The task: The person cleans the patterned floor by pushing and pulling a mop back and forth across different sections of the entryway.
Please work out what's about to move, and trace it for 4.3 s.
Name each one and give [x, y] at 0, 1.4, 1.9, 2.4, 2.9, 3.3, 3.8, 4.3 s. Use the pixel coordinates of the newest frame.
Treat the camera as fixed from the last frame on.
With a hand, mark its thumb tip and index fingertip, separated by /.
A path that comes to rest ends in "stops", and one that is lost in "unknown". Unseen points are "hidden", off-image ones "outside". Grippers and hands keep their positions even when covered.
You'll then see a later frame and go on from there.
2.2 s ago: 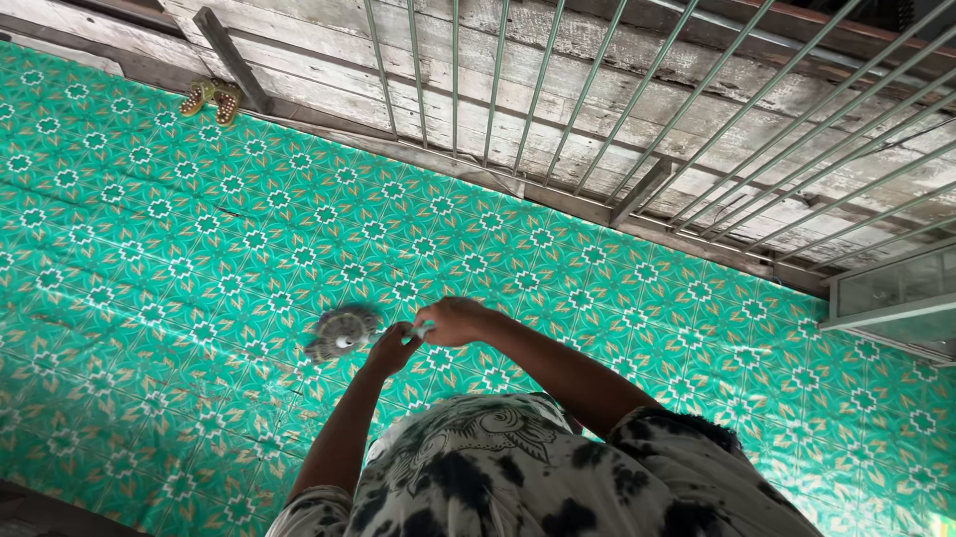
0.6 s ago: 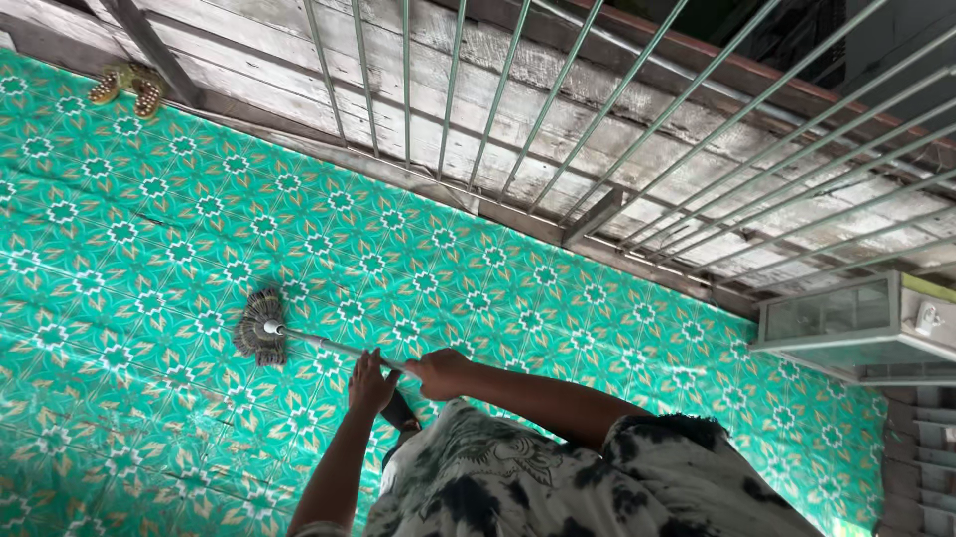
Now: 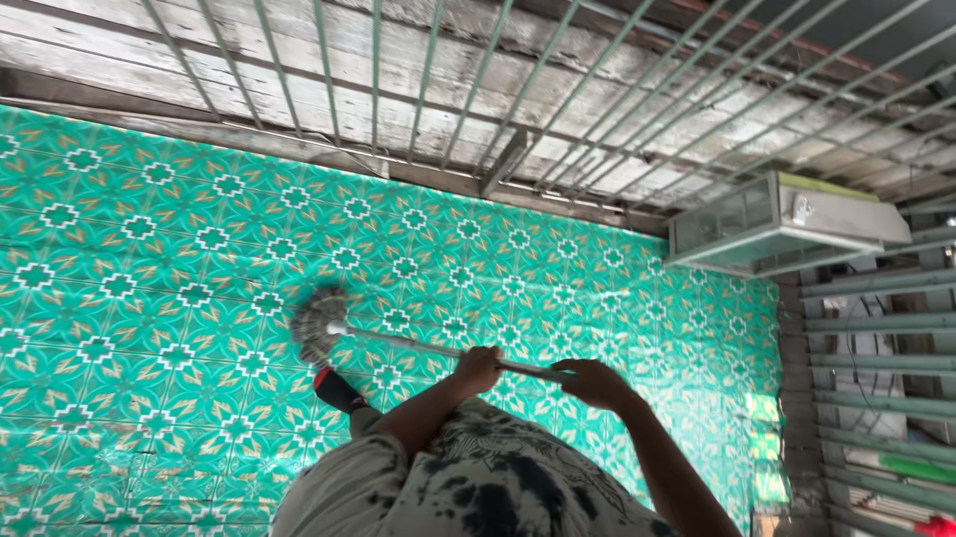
grey string mop with metal handle: [335, 328] [329, 307] [397, 317] [242, 286] [344, 322] [394, 323] [252, 274] [328, 295]
left hand: [505, 369]/[501, 356] [483, 349]/[471, 326] [531, 370]/[530, 345] [374, 325]/[356, 296] [503, 360]/[497, 346] [548, 376]/[542, 360] [378, 313]/[376, 301] [478, 334]/[474, 324]
right hand: [562, 387]/[553, 367] [540, 360]/[538, 341] [606, 365]/[598, 358] [394, 347]/[389, 323] [545, 364]/[544, 356] [595, 366]/[591, 359] [412, 340]/[396, 309] [522, 343]/[516, 331]

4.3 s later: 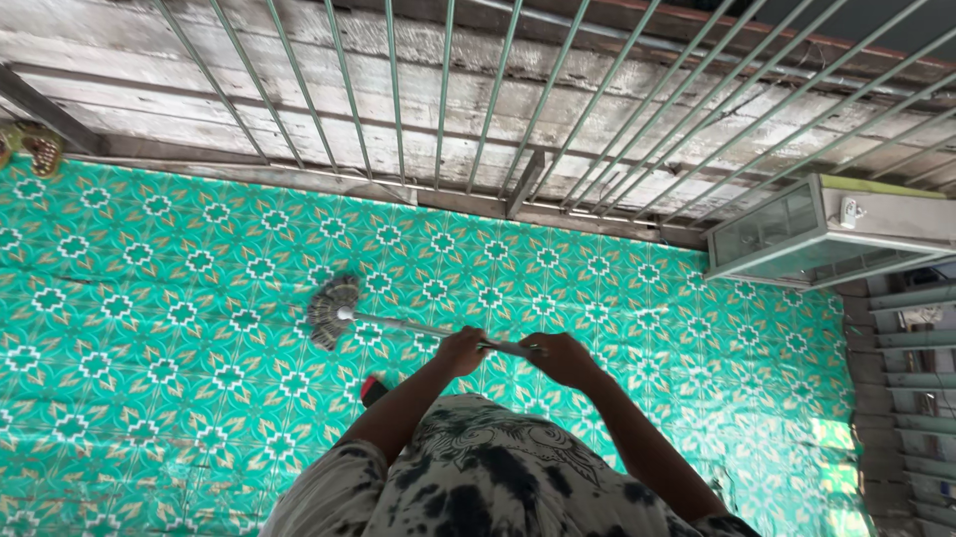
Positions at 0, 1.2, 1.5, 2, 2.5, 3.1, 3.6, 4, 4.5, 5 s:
grey string mop with metal handle: [345, 313] [297, 283] [365, 308] [405, 319] [217, 294] [9, 306] outside outside outside outside
left hand: [490, 350]/[486, 340] [419, 343]/[406, 314] [517, 370]/[507, 344] [557, 366]/[551, 348] [350, 323]/[337, 304] [160, 352]/[155, 351] outside outside outside outside
right hand: [527, 356]/[522, 344] [439, 360]/[428, 337] [549, 378]/[547, 360] [594, 366]/[595, 357] [390, 300]/[387, 289] [222, 252]/[212, 242] [41, 217]/[21, 212] outside outside outside

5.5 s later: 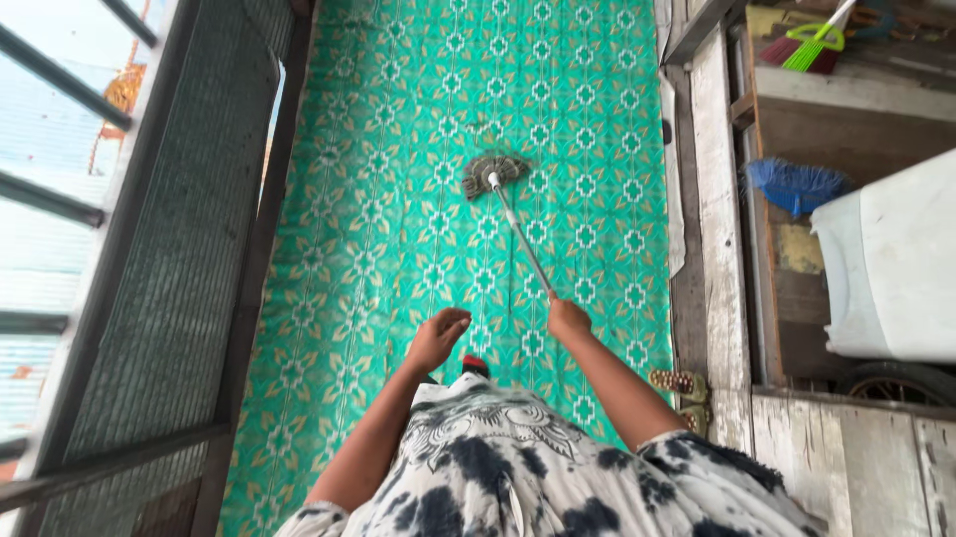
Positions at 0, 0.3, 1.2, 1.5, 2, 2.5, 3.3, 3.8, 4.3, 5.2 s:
grey string mop with metal handle: [494, 179] [483, 112] outside outside outside outside outside outside outside outside
left hand: [468, 323]/[468, 317] [465, 238]/[465, 237] [430, 31]/[432, 38] outside outside outside outside outside outside outside
right hand: [555, 301]/[554, 295] [545, 240]/[540, 220] [507, 79]/[509, 66] [504, 5]/outside outside outside outside outside outside outside

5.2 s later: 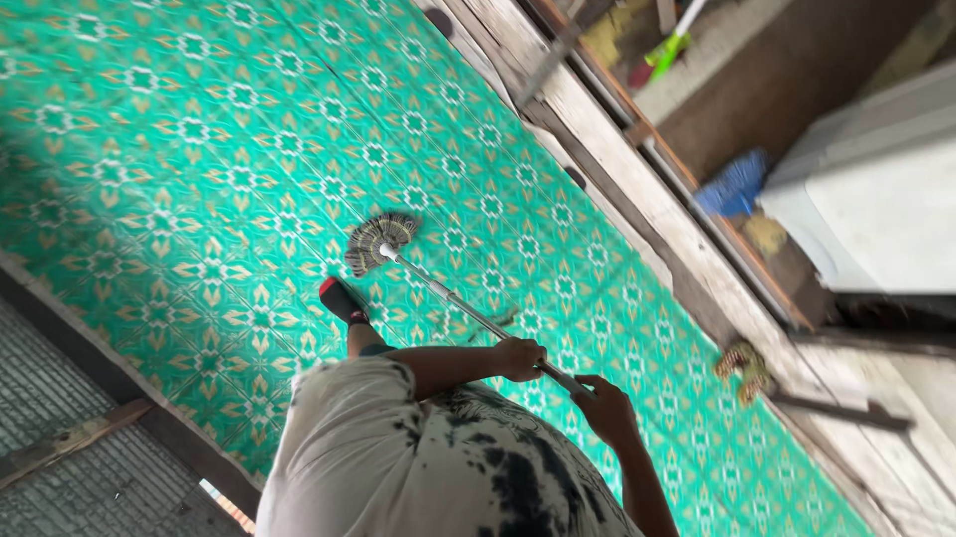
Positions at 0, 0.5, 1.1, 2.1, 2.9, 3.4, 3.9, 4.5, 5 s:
grey string mop with metal handle: [387, 251] [378, 235] [163, 60] outside [193, 10] [383, 120] [433, 127] outside outside
left hand: [542, 380]/[543, 363] [517, 342]/[515, 330] [243, 198]/[235, 191] outside [312, 112]/[320, 116] [544, 210]/[543, 210] [577, 258]/[576, 246] [411, 78]/[394, 46] outside
right hand: [573, 397]/[578, 382] [544, 353]/[550, 344] [314, 176]/[303, 151] outside [402, 102]/[415, 107] [582, 245]/[585, 243] [598, 254]/[599, 242] [448, 69]/[432, 44] outside

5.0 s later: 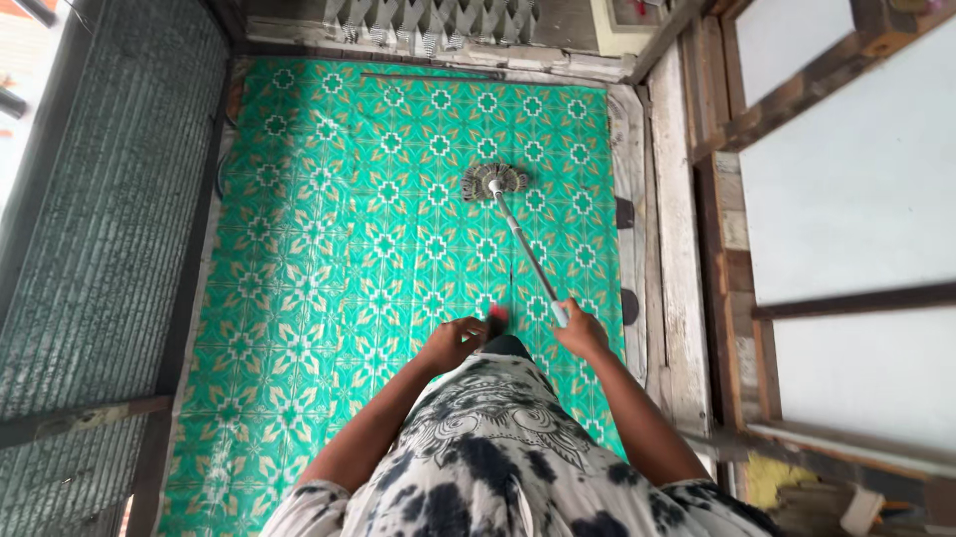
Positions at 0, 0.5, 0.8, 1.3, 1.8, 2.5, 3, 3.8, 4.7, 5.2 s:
grey string mop with metal handle: [494, 186] [499, 49] [501, 34] [499, 141] [520, 263] [574, 449] [576, 334] [565, 111] [576, 14] [550, 109]
left hand: [482, 339]/[484, 329] [483, 178]/[483, 173] [489, 151]/[490, 147] [488, 279]/[495, 275] [556, 425]/[562, 416] outside [598, 531]/[608, 515] [520, 251]/[517, 248] [519, 110]/[521, 110] [520, 214]/[521, 214]
right hand: [557, 333]/[563, 306] [560, 163]/[562, 142] [567, 133]/[565, 115] [579, 292]/[590, 280] [605, 454]/[619, 440] outside outside [579, 230]/[587, 218] [618, 118]/[620, 106] [599, 249]/[608, 223]

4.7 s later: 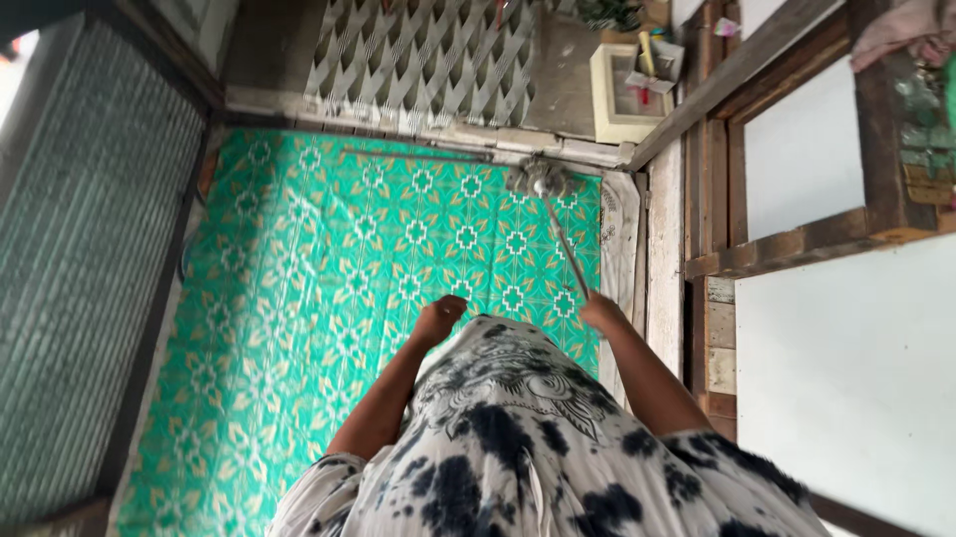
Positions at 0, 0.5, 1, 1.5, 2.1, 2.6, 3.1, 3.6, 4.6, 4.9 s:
grey string mop with metal handle: [541, 185] [499, 297] [460, 411] outside outside [348, 405] [359, 272] [379, 199] [361, 416] [367, 525]
left hand: [462, 304]/[465, 300] [453, 423]/[456, 417] outside outside outside outside/[360, 528] [327, 443]/[336, 429] [354, 322]/[366, 315] outside outside
right hand: [577, 308]/[584, 287] [538, 469]/[554, 429] outside outside outside outside/[428, 531] [410, 406]/[421, 378] [450, 301]/[453, 282] outside outside

